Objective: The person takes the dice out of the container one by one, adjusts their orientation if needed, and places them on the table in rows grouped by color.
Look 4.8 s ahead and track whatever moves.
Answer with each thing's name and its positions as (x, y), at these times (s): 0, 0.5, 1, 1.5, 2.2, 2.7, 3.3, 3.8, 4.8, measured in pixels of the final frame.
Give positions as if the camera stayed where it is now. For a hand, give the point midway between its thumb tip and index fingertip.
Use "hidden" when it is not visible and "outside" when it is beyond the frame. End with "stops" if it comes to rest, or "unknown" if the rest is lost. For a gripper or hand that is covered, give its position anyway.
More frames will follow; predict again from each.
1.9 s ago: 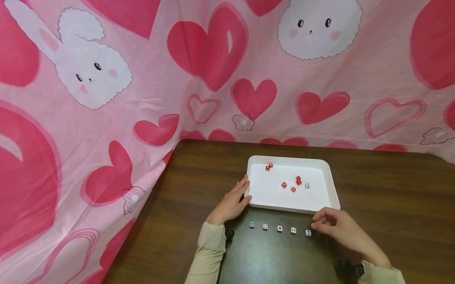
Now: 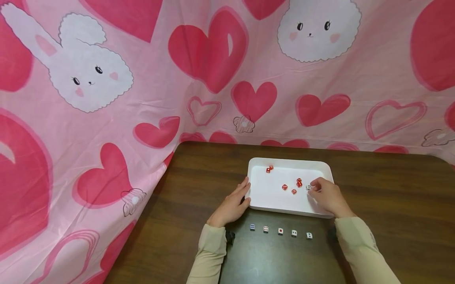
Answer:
white die: (309, 188) (308, 187) (308, 188) (308, 189) (309, 187) (309, 186) (311, 185) (313, 186) (321, 192)
right hand: (312, 191) (311, 190) (310, 192) (309, 192) (310, 191) (311, 190) (312, 190) (314, 190) (321, 195)

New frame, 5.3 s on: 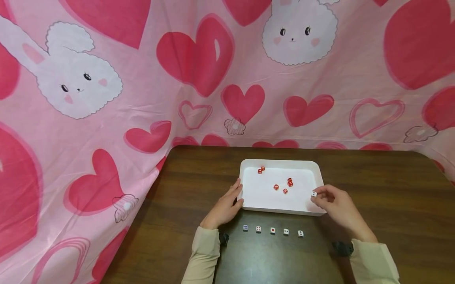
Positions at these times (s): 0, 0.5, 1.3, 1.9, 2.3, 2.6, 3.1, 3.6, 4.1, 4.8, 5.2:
white die: (314, 194) (318, 202) (320, 219) (319, 229) (315, 232) stops
right hand: (314, 197) (318, 206) (321, 223) (320, 235) (317, 239) (317, 240) (317, 240) (317, 240) (317, 240) (330, 208) (332, 192)

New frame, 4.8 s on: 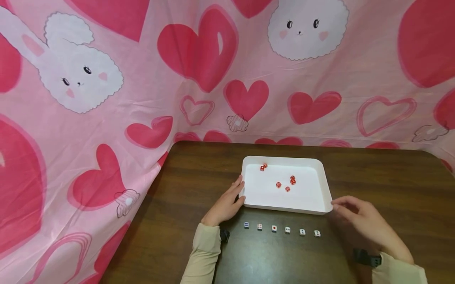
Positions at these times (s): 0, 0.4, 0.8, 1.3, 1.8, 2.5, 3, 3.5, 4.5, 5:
right hand: (334, 208) (336, 191) (331, 192) (330, 193) unknown

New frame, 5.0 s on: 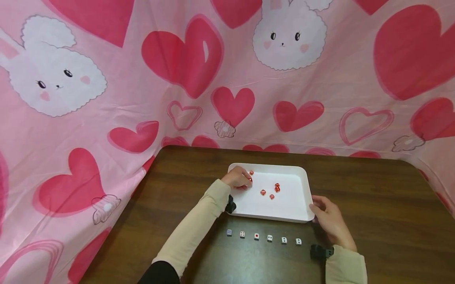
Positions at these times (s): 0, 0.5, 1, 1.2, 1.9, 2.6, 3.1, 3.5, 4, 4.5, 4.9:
translucent red die: (250, 180) (246, 176) (243, 173) (241, 174) (230, 182) (223, 212) (226, 232) (227, 243) (226, 247) stops
left hand: (251, 185) (248, 181) (245, 177) (243, 178) (233, 186) (224, 218) (226, 240) (226, 250) (226, 254) stops

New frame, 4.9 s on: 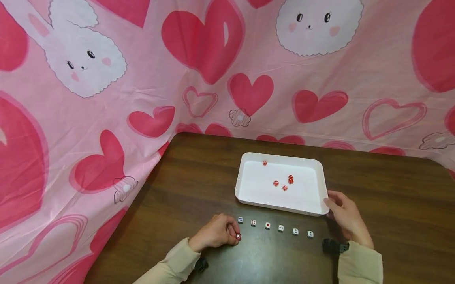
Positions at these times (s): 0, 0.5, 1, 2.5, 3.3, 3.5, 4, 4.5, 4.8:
translucent red die: (264, 163) (264, 163) (264, 163) (264, 163) (265, 165) (264, 166) (261, 170) stops
left hand: (238, 243) (238, 242) (236, 240) (266, 163) (266, 168) (267, 169) (265, 173) (261, 175) (262, 176)

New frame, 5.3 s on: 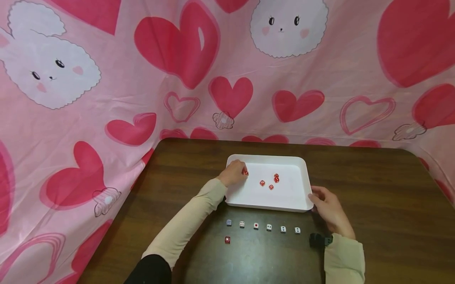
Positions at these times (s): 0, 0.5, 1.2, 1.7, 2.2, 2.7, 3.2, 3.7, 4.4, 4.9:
translucent red die: (246, 173) (246, 174) (244, 172) (244, 172) (246, 174) (245, 179) (240, 188) (237, 203) (238, 220) (240, 229)
left hand: (246, 176) (246, 176) (245, 174) (245, 175) (248, 176) (247, 183) (241, 192) (239, 209) (238, 226) (240, 236)

